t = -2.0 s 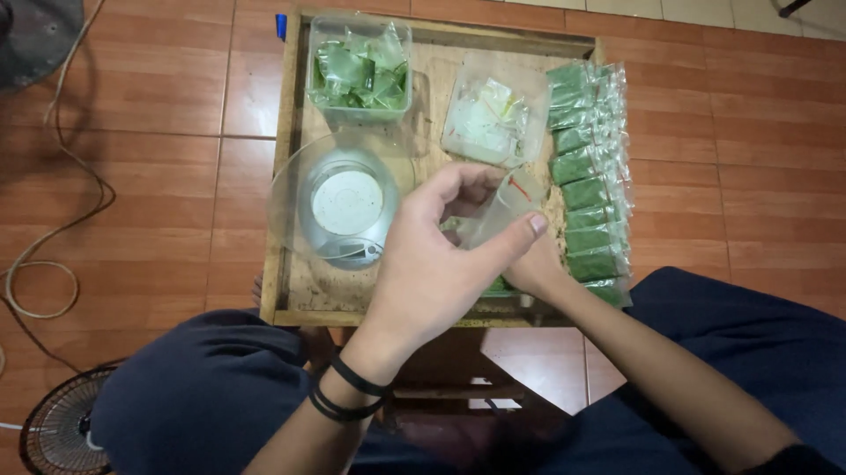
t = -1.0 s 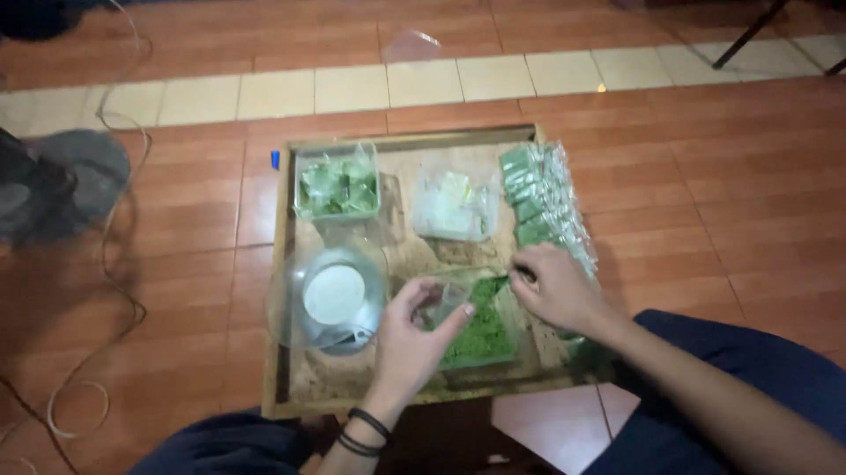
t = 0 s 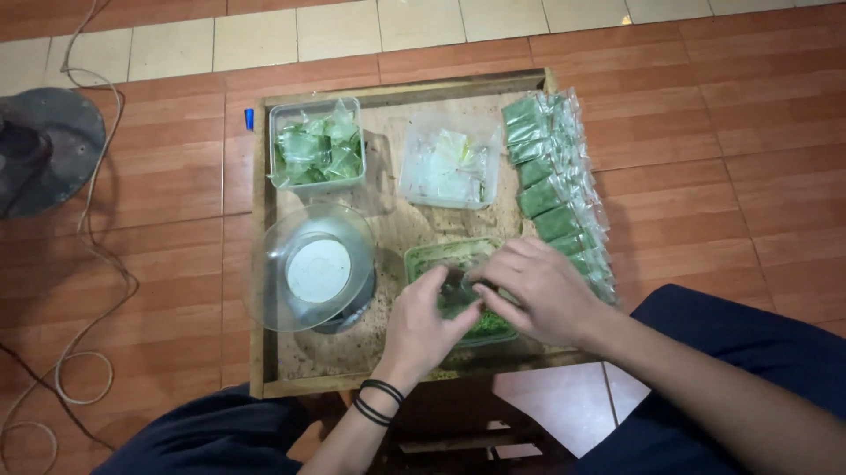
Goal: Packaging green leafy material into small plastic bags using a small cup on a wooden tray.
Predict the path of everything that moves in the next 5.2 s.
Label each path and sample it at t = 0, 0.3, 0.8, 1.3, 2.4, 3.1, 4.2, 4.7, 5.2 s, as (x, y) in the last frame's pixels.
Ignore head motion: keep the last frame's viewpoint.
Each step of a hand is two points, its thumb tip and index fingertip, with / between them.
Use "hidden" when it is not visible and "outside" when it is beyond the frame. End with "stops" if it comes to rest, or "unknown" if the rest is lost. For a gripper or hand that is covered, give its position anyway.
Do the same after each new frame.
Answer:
small clear zip bag: (457, 288) (446, 284) (415, 278) (411, 280) (417, 300) (426, 299) (420, 294) (421, 293) (440, 292)
green plastic spoon: (486, 262) (485, 260) hidden hidden (485, 292) hidden hidden (468, 285) (464, 272)
left hand: (479, 310)/(460, 283) (464, 297)/(441, 275) (437, 283)/(415, 257) (431, 290)/(411, 261) (437, 313)/(417, 286) (446, 311)/(427, 284) (442, 302)/(422, 274) (437, 306)/(415, 279) (454, 306)/(433, 277)
right hand: (480, 284)/(473, 281) (501, 251)/(494, 245) (462, 287)/(460, 286) (462, 284)/(466, 290) (502, 284)/(506, 283) (480, 284)/(478, 276) (470, 286)/(480, 288) (484, 279)/(474, 278) (492, 260)/(501, 266)

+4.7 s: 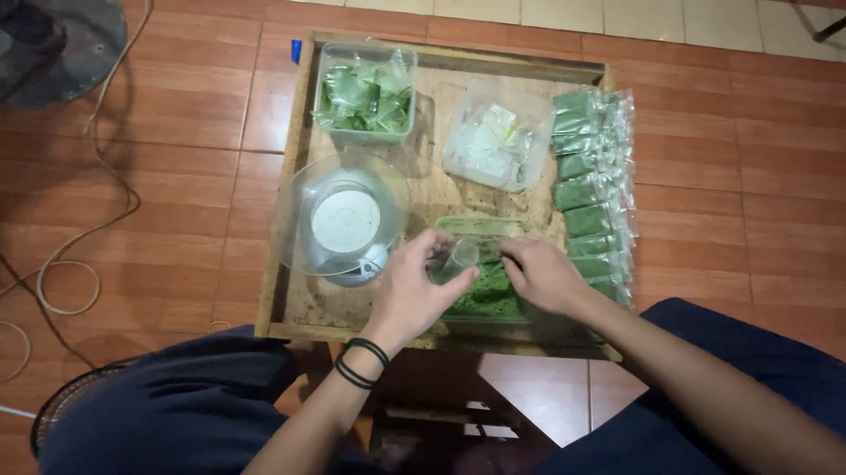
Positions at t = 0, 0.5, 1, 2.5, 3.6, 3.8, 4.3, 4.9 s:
small clear zip bag: (457, 260) (471, 264) (472, 262) (450, 247) (451, 244) (452, 247) (456, 247) (479, 263)
green plastic spoon: (492, 264) (498, 249) (501, 251) (476, 264) (472, 274) (468, 275) (504, 254) (499, 257)
left hand: (474, 275)/(451, 246) (485, 280)/(466, 248) (489, 277)/(468, 253) (468, 251)/(446, 239) (465, 247)/(444, 238) (468, 246)/(446, 238) (477, 258)/(455, 231) (500, 283)/(475, 255)
right hand: (510, 261)/(498, 258) (529, 242)/(536, 249) (526, 252)/(520, 245) (488, 259)/(481, 262) (491, 287)/(490, 283) (486, 286)/(485, 290) (532, 251)/(533, 255) (521, 266)/(520, 265)

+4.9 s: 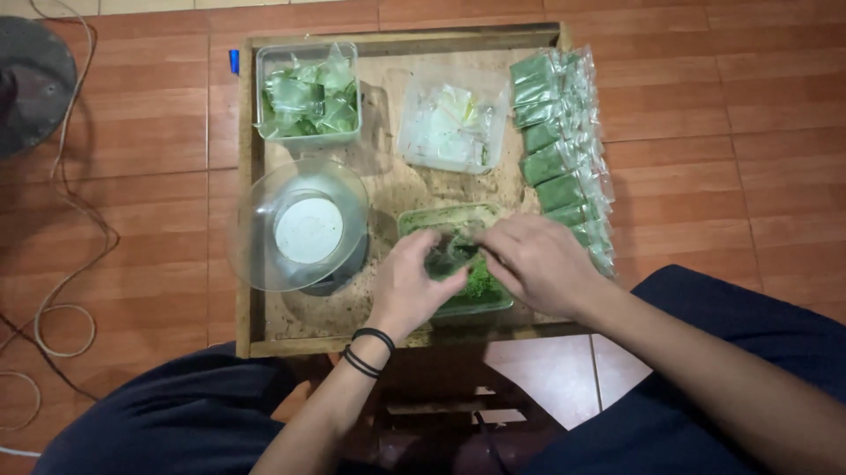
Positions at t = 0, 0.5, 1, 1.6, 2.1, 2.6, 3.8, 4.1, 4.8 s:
small clear zip bag: (448, 255) (452, 259) (433, 251) (425, 248) (417, 246) (421, 242) (430, 252) (442, 251) (441, 255)
green plastic spoon: (464, 247) (490, 220) hidden hidden hidden hidden (477, 218) (463, 236) (458, 242)
left hand: (471, 273)/(445, 246) (466, 278)/(448, 247) (454, 270)/(425, 237) (445, 266)/(422, 230) (439, 262)/(410, 226) (440, 257)/(414, 222) (447, 266)/(424, 240) (459, 266)/(434, 237) (461, 272)/(440, 242)
right hand: (487, 254)/(487, 252) (523, 212)/(514, 199) (495, 266)/(484, 259) (466, 259)/(477, 270) (460, 254)/(475, 263) (472, 254)/(488, 268) (517, 209)/(514, 211) (500, 230)/(496, 223) (490, 236)/(491, 232)

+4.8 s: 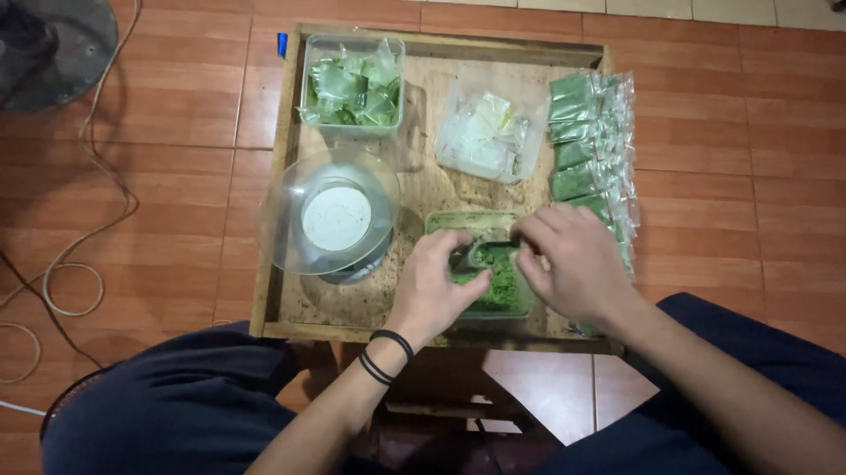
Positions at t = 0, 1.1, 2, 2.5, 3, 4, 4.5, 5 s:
small clear zip bag: (471, 257) (471, 250) (488, 248) (489, 259) (487, 250) (516, 258) (501, 252) (502, 257)
green plastic spoon: (489, 247) (514, 279) stops
left hand: (489, 276)/(470, 244) (490, 266)/(462, 244) (499, 285)/(477, 279) (509, 289)/(487, 272) (479, 280)/(465, 269) (469, 302)/(494, 233) (476, 306)/(498, 231) (479, 305)/(497, 225)
right hand: (523, 244)/(524, 240) (482, 307)/(478, 246) (497, 277)/(494, 248) (491, 283)/(494, 254) (508, 276)/(504, 247) (520, 259)/(513, 246) (518, 261)/(515, 244) (513, 263)/(508, 248)

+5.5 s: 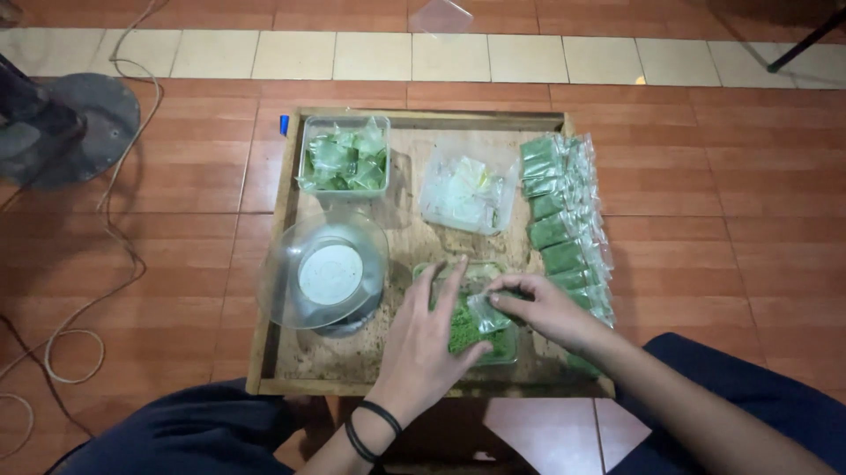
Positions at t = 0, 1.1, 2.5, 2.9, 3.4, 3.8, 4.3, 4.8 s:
small clear zip bag: (489, 310) (469, 301) (470, 297) (475, 299) (485, 297) (487, 289) (481, 292) (476, 297)
left hand: (484, 346)/(461, 255) (461, 288)/(458, 290) (489, 324)/(469, 322) (481, 325)/(477, 322) (482, 318)/(464, 320) (473, 315)/(466, 309) (505, 333)/(479, 296) (499, 335)/(477, 294)
right hand: (495, 303)/(482, 298) (480, 306)/(478, 289) (469, 302)/(473, 294) (478, 308)/(472, 286) (484, 298)/(485, 282) (485, 287)/(485, 271) (482, 293)/(479, 267) (480, 302)/(477, 279)

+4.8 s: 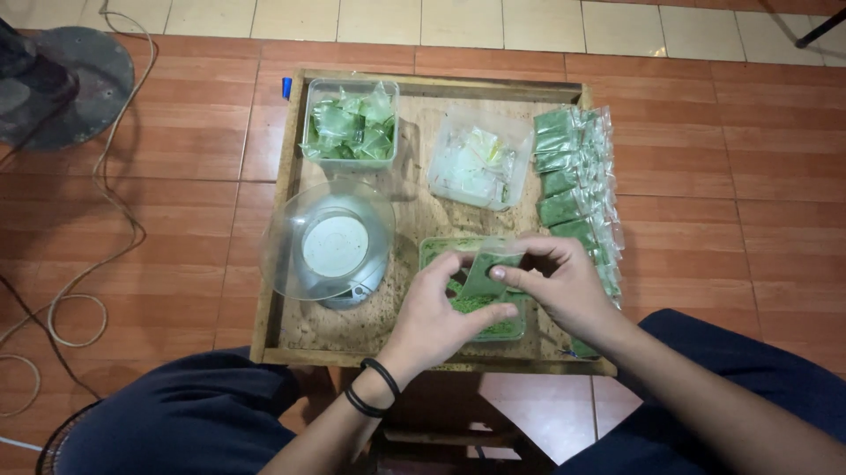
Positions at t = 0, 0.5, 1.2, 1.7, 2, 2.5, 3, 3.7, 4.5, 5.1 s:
small clear zip bag: (488, 272) (494, 262) (507, 273) (556, 174) (558, 168) hidden hidden hidden hidden hidden
small clear zip bag: hidden hidden hidden hidden hidden hidden (482, 126) (502, 272) (492, 283) (514, 286)
left hand: (511, 311)/(488, 269) (488, 278)/(475, 255) (460, 261)/(468, 261) (467, 295)/(460, 283) (487, 306)/(469, 310) (470, 322)/(464, 316) (456, 324)/(457, 308) (475, 283)/(475, 287) (511, 318)/(500, 307) (500, 304)/(509, 275)
right hand: (491, 276)/(489, 253) (494, 276)/(495, 252) (522, 263)/(519, 256) (569, 166)/(575, 167) (575, 160)/(578, 160) (478, 151)/(474, 123) (479, 141)/(485, 141) (509, 276)/(505, 247) (503, 262)/(490, 258) (502, 296)/(510, 298)

